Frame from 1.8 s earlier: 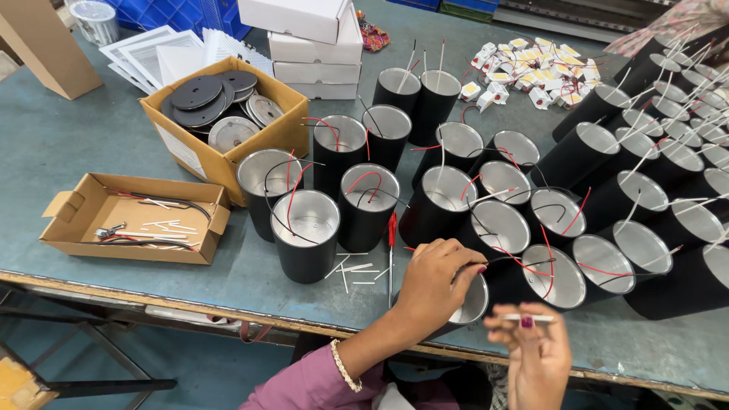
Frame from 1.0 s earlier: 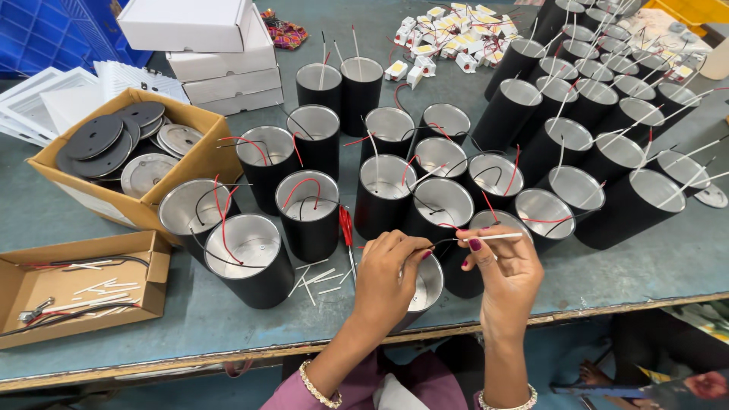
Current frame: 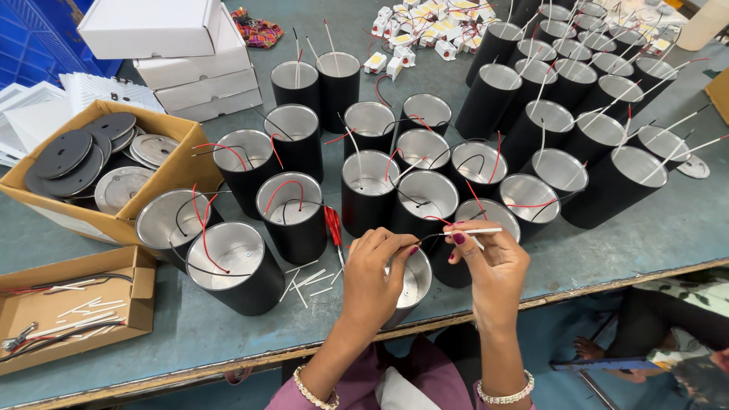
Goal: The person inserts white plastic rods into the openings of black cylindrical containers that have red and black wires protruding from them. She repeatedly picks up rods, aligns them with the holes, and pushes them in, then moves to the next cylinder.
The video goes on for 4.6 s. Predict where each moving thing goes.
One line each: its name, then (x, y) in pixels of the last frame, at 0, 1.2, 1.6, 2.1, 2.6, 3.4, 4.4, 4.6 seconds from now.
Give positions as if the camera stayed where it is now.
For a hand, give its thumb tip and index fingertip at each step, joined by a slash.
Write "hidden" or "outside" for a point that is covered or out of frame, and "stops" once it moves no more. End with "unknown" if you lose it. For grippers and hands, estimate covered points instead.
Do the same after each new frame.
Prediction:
white plastic rod: (474, 231) (469, 233) (455, 234) (435, 233) (418, 236) (421, 240) (412, 256) (410, 258)
left hand: (410, 248)/(413, 241) (411, 248)/(414, 241) (413, 249)/(416, 244) (401, 273)/(401, 267) (399, 268)/(400, 262) (402, 272)/(400, 266) (405, 266)/(402, 256) (409, 269)/(399, 267)
right hand: (458, 232)/(457, 227) (454, 234)/(452, 229) (442, 239)/(438, 233) (424, 244)/(424, 239) (407, 249)/(406, 248) (414, 255)/(409, 250) (412, 257)/(408, 250) (412, 260)/(408, 254)

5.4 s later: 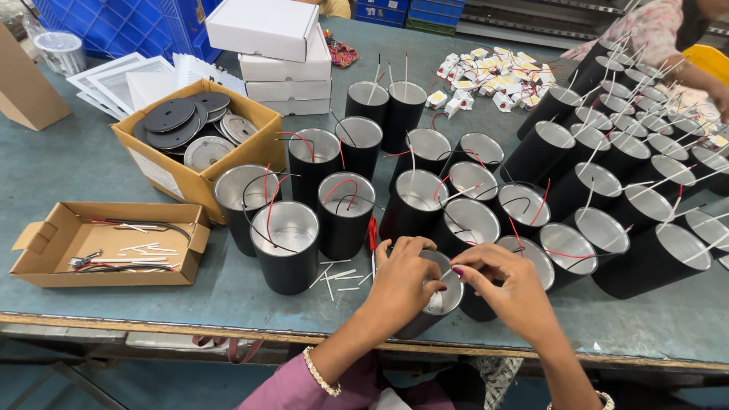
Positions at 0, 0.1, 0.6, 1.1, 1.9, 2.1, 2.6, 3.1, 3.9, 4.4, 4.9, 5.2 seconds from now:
white plastic rod: (444, 276) (444, 274) (429, 279) (431, 284) (431, 284) (431, 284) (431, 284) (431, 284) (431, 284) (431, 284) (431, 284) hidden
white plastic rod: hidden hidden hidden hidden hidden hidden hidden hidden hidden hidden (388, 338) (458, 320)
white plastic rod: hidden hidden hidden hidden hidden hidden hidden hidden hidden hidden (365, 313) (380, 260)
left hand: (442, 289)/(435, 283) (442, 287)/(436, 280) (423, 283)/(423, 277) (424, 304)/(423, 280) (354, 334)/(349, 327) (335, 324)/(331, 315) (296, 345)/(292, 343) (293, 315)/(299, 316) (305, 301)/(304, 302) (302, 304)/(302, 306) (366, 319)/(394, 307) (389, 253)/(414, 264)
right hand: (460, 271)/(456, 263) (464, 268)/(459, 258) (465, 261)/(462, 254) (493, 329)/(489, 294) (401, 396)/(412, 374) (427, 380)/(436, 364) (454, 386)/(451, 371) (353, 297)/(344, 280) (335, 282)/(339, 276) (327, 289)/(334, 286) (373, 327)/(381, 315) (451, 315)/(445, 303)

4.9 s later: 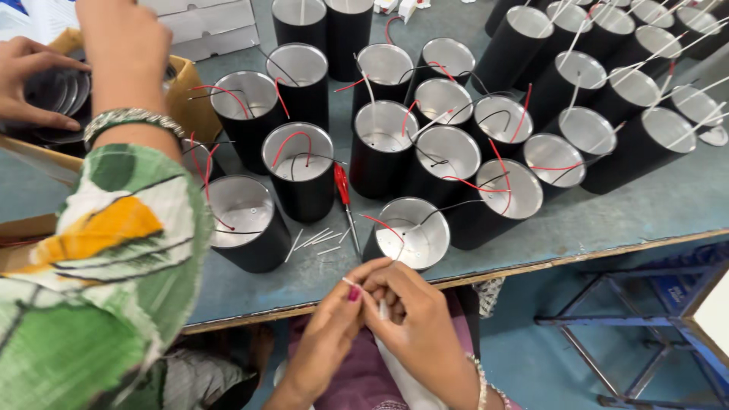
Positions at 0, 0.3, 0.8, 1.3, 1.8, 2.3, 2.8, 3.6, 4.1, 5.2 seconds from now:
white plastic rod: (384, 307) (464, 277) (535, 201) (532, 198) (527, 198) (527, 199) (501, 205) (458, 214) (446, 215) (446, 220)
white plastic rod: (352, 284) (354, 227) (439, 206) (438, 210) (438, 211) (439, 212) (439, 215) (424, 228) (427, 225) (465, 219)
left hand: (355, 291)/(383, 267) (364, 217)/(396, 220) (455, 214)/(449, 202) (452, 215)/(450, 207) (454, 217)/(450, 209) (455, 218)/(451, 210) (457, 221)/(453, 211) (428, 235)/(428, 225) (431, 237)/(429, 224) (405, 248)/(391, 242)
right hand: (364, 300)/(370, 284) (450, 271)/(441, 259) (539, 204)/(530, 191) (538, 201)/(529, 189) (533, 199)/(523, 191) (533, 199)/(525, 191) (504, 205)/(495, 193) (463, 211)/(460, 208) (439, 212)/(453, 218) (462, 227)/(459, 223)

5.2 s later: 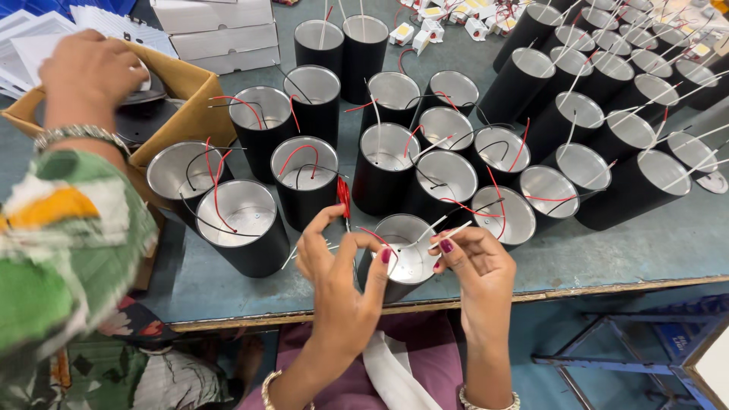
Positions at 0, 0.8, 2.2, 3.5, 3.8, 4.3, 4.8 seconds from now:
white plastic rod: (451, 235) (481, 226) (477, 220) (452, 234) (440, 231) (417, 241) (409, 246)
left hand: (391, 254)/(379, 248) (421, 254)/(424, 244) (420, 259)/(429, 248) (420, 258)/(419, 239) (396, 263)/(402, 250) (398, 262)/(398, 256) (412, 265)/(406, 245)
right hand: (447, 241)/(445, 238) (475, 232)/(476, 228) (475, 228)/(473, 224) (447, 244)/(447, 237) (437, 241)/(438, 233) (413, 258)/(414, 245) (450, 226)/(457, 215)

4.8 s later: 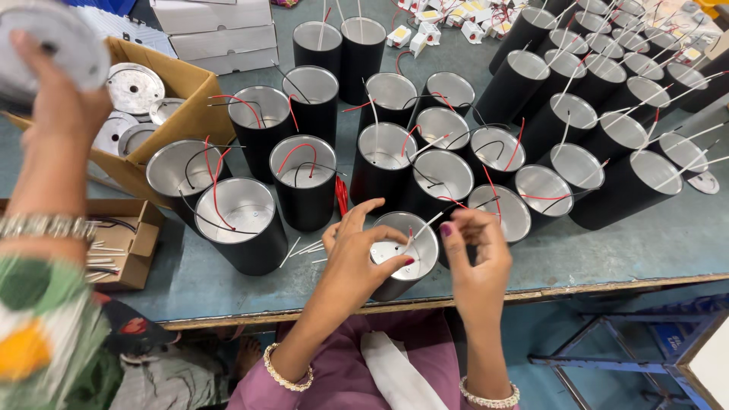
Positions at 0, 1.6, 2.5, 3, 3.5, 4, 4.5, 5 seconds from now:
black cylinder with red and black wires: (399, 255) (413, 268) (727, 180) (581, 232) stops
black cylinder with red and black wires: (241, 225) (241, 225) (241, 225) (241, 225) (236, 234) (402, 258) (392, 261) (392, 261)
white plastic rod: hidden hidden hidden (278, 252) (278, 252) (278, 252) (278, 252) (274, 237)
left hand: (410, 264)/(404, 244) (281, 282)/(285, 274) (288, 272)/(291, 262) (267, 252)/(173, 250) (291, 266)/(178, 228) (408, 302)/(365, 225) (283, 263)/(267, 250) (271, 251)/(269, 250)
right hand: (447, 224)/(454, 214) (414, 304)/(449, 293) (660, 209)/(714, 220) unknown

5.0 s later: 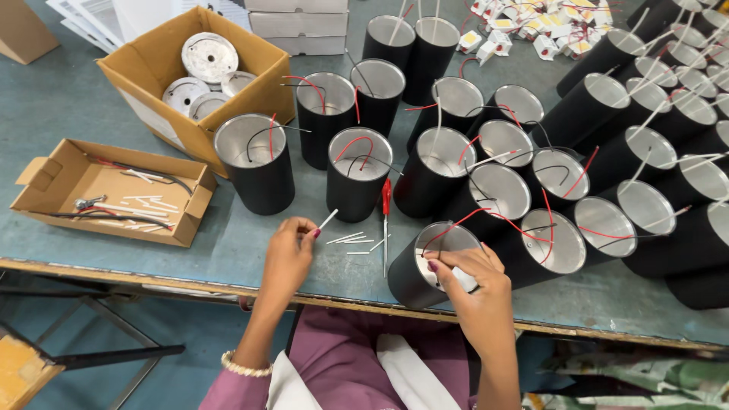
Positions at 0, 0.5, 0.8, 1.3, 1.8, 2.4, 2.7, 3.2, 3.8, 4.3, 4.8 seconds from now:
white plastic rod: (326, 221) (409, 226) (410, 229) (414, 234) (430, 250) (494, 257) (492, 256) (488, 257) (475, 259) (473, 258) (438, 276)
left hand: (318, 233)/(316, 232) (412, 248)/(418, 239) (421, 248)/(429, 239) (422, 253)/(430, 244) (434, 265)/(435, 264) (466, 269)/(470, 256) (458, 273)/(455, 270) (461, 270)/(455, 268) (464, 271)/(458, 266) (443, 272)/(446, 270) (338, 236)/(337, 229)
right hand: (433, 263)/(432, 259) (444, 275)/(438, 258) (441, 278)/(432, 266) (442, 279)/(429, 280) (434, 280)/(428, 277) (482, 261)/(485, 252) (487, 261)/(490, 251) (474, 264)/(477, 261) (487, 251)/(477, 241) (488, 252)/(478, 242) (518, 259)/(507, 243)

